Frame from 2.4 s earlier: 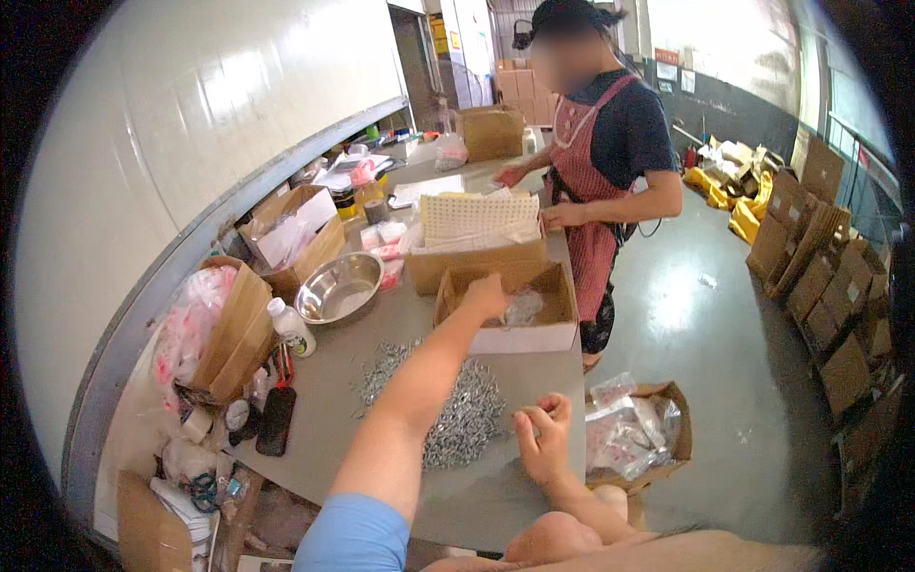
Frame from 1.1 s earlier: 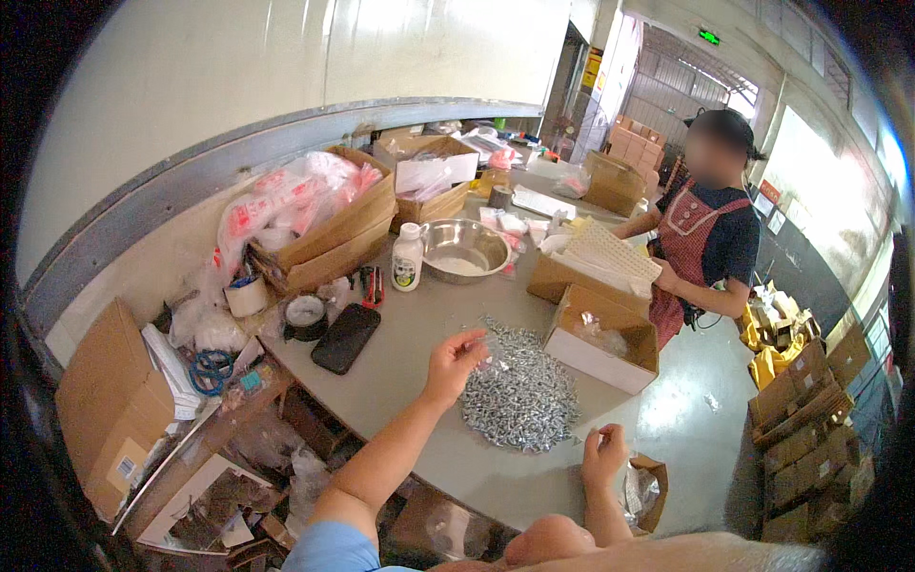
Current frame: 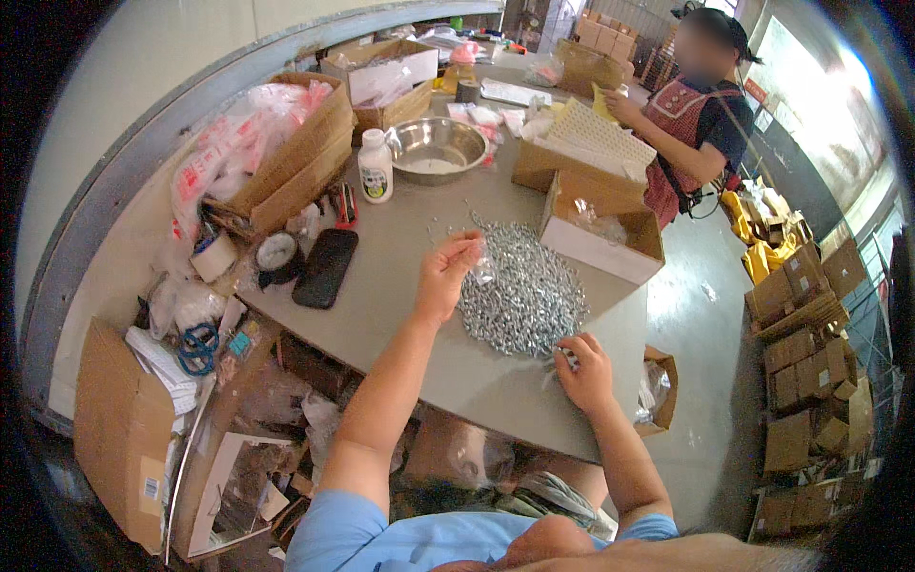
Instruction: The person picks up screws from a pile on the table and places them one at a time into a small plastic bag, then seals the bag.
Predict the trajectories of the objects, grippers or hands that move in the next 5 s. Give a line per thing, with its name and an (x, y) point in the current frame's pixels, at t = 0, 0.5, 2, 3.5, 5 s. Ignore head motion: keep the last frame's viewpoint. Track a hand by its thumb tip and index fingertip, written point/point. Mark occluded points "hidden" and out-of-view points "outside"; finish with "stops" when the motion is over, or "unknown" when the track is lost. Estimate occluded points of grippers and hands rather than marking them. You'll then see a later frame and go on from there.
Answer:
small clear plastic bag: (480, 266) (404, 457) (465, 481) stops
small bunch of silver screws: hidden (520, 353) (496, 380) (496, 380) (503, 369)
left hand: (479, 251)/(480, 244) (420, 464)/(416, 450) (489, 490)/(483, 475) stops
right hand: (559, 354)/(562, 347) (516, 377)/(523, 348) (523, 406)/(528, 392) (517, 411)/(517, 402) (524, 379)/(517, 361)

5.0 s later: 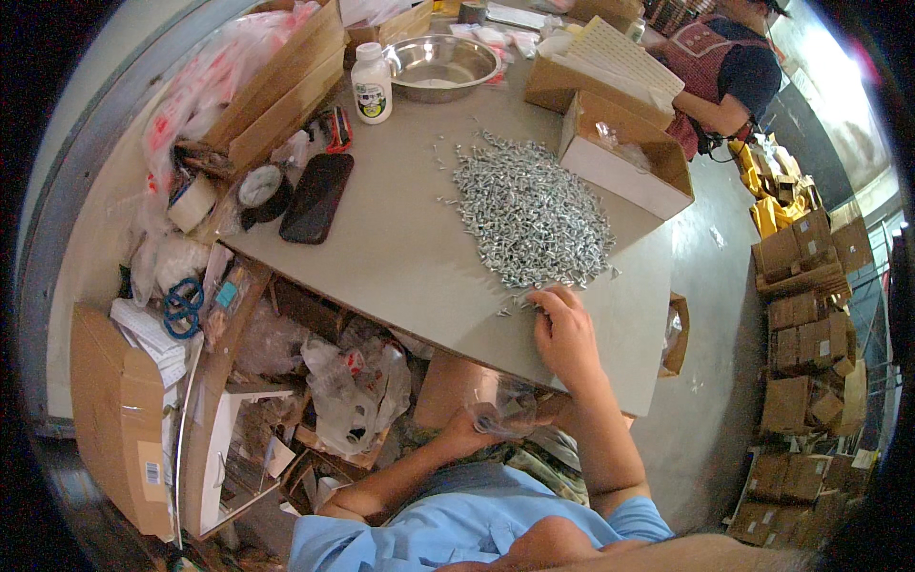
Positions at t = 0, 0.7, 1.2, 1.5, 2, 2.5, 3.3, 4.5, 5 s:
small bunch of silver screws: (520, 303) (510, 356) (507, 358) (508, 357) (511, 358) (522, 367) hidden hidden hidden
right hand: (545, 315)/(536, 294) (501, 355)/(502, 344) (501, 363)/(501, 343) (500, 363)/(501, 342) (507, 363)/(504, 343) (518, 369)/(518, 357) (538, 345)/(537, 312) (542, 344)/(546, 310) (541, 339)/(544, 319)

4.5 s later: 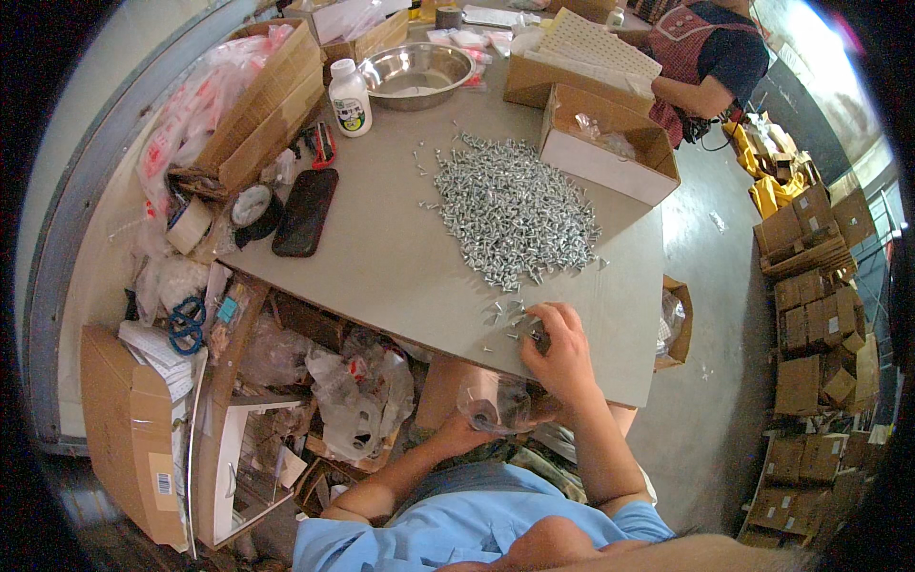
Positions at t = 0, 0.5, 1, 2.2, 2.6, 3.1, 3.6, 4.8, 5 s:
small clear plastic bag: (480, 423) (480, 422) (478, 421) (482, 428) (492, 435) (483, 417) (369, 193) stops
left hand: (503, 435)/(492, 423) (503, 433)/(491, 423) (504, 428)/(491, 419) (476, 418)/(475, 408) (482, 432)/(481, 424) (461, 393)/(460, 393) (408, 252)/(393, 237) (405, 262)/(398, 265) (404, 261)/(396, 263)
right hand: (532, 340)/(533, 305) (531, 334)/(531, 314) (513, 389)/(513, 381) (487, 440)/(496, 425) (493, 441)/(500, 427) (526, 420)/(531, 418) (633, 190)/(630, 184) (593, 160)/(592, 157) (619, 134)/(625, 123)

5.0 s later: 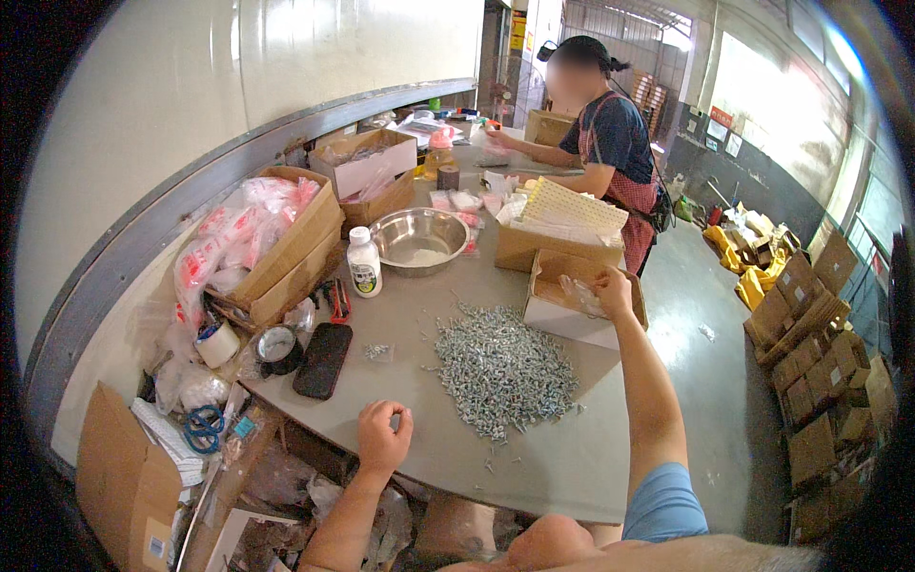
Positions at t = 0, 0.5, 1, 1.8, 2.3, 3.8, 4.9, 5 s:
small clear plastic bag: (580, 293) (597, 300) (510, 464) (399, 524) (451, 548) (476, 552) stops
left hand: (408, 412)/(401, 413) (407, 411)/(399, 410) (509, 465)/(508, 452) (403, 506)/(396, 518) (466, 558)/(459, 553) (499, 560)/(492, 551) stops
right hand: (595, 285)/(600, 274) (608, 284)/(611, 278) (523, 449)/(534, 444) (563, 479)/(567, 467) (518, 467)/(510, 435) (515, 498)/(513, 492) (583, 427)/(586, 395) (571, 432)/(576, 396)

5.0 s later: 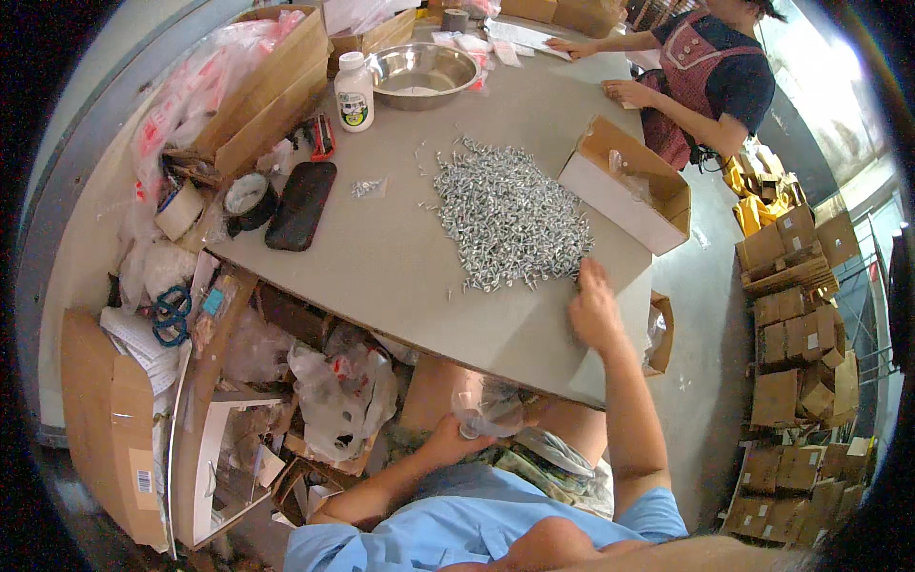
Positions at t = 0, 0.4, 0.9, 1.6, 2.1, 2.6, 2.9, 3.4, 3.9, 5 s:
small bunch of silver screws: (580, 269) (514, 310) (514, 333) (514, 350) hidden hidden hidden hidden hidden hidden
small bunch of silver screws: hidden hidden hidden hidden hidden hidden hidden (543, 302) (533, 320) (541, 322)
right hand: (576, 300)/(584, 260) (529, 352)/(519, 311) (522, 353)/(522, 316) (509, 354)/(515, 342) (530, 329)/(525, 310) (525, 323)/(519, 315) (492, 384)/(495, 375) (546, 310)/(544, 287) (538, 333)/(535, 309) (544, 330)/(543, 307)

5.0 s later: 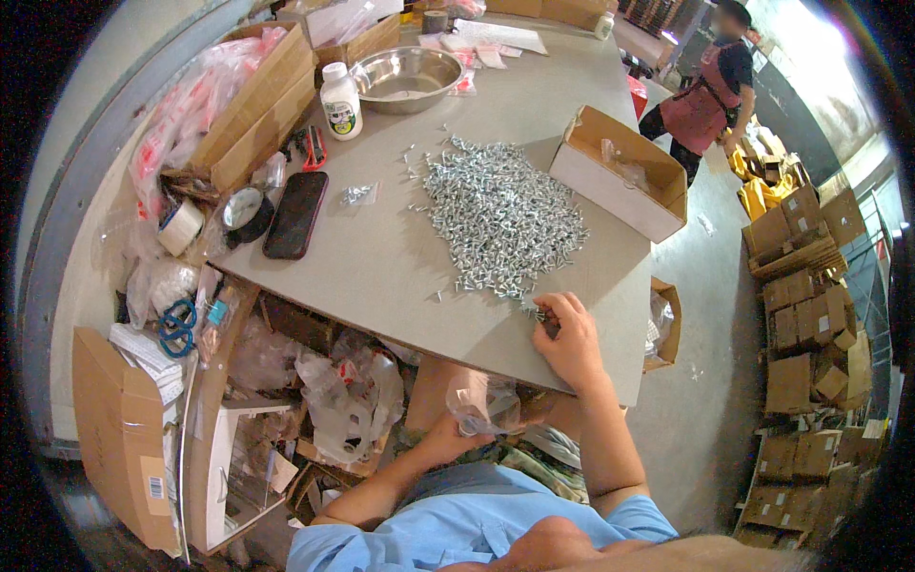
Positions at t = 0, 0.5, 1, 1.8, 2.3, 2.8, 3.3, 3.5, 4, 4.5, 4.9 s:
small clear plastic bag: (469, 426) (460, 427) (454, 427) (406, 436) (441, 406) (456, 400) (363, 189) stops
small clear plastic bag: hidden hidden hidden hidden hidden hidden hidden hidden (605, 169) (515, 298) (508, 412)
small bunch of silver screws: (542, 316) (539, 315) (493, 400) hidden hidden hidden hidden hidden hidden hidden hidden
left hand: (492, 438)/(485, 425) (489, 438)/(480, 423) (488, 436)/(479, 421) (445, 470)/(450, 421) (458, 409)/(455, 403) (456, 373)/(448, 374) (395, 251)/(384, 231) (397, 261)/(386, 241) (403, 261)/(389, 242) (480, 321)/(469, 298) (505, 403)/(511, 391)
right hand: (546, 324)/(543, 301) (542, 325)/(543, 305) (501, 402)/(498, 388) (446, 452)/(433, 438) (472, 425)/(476, 409) (505, 399)/(509, 391) (617, 170)/(614, 164) (588, 166)/(594, 157) (598, 156)/(606, 160) (534, 299)/(522, 277) (510, 406)/(519, 383)

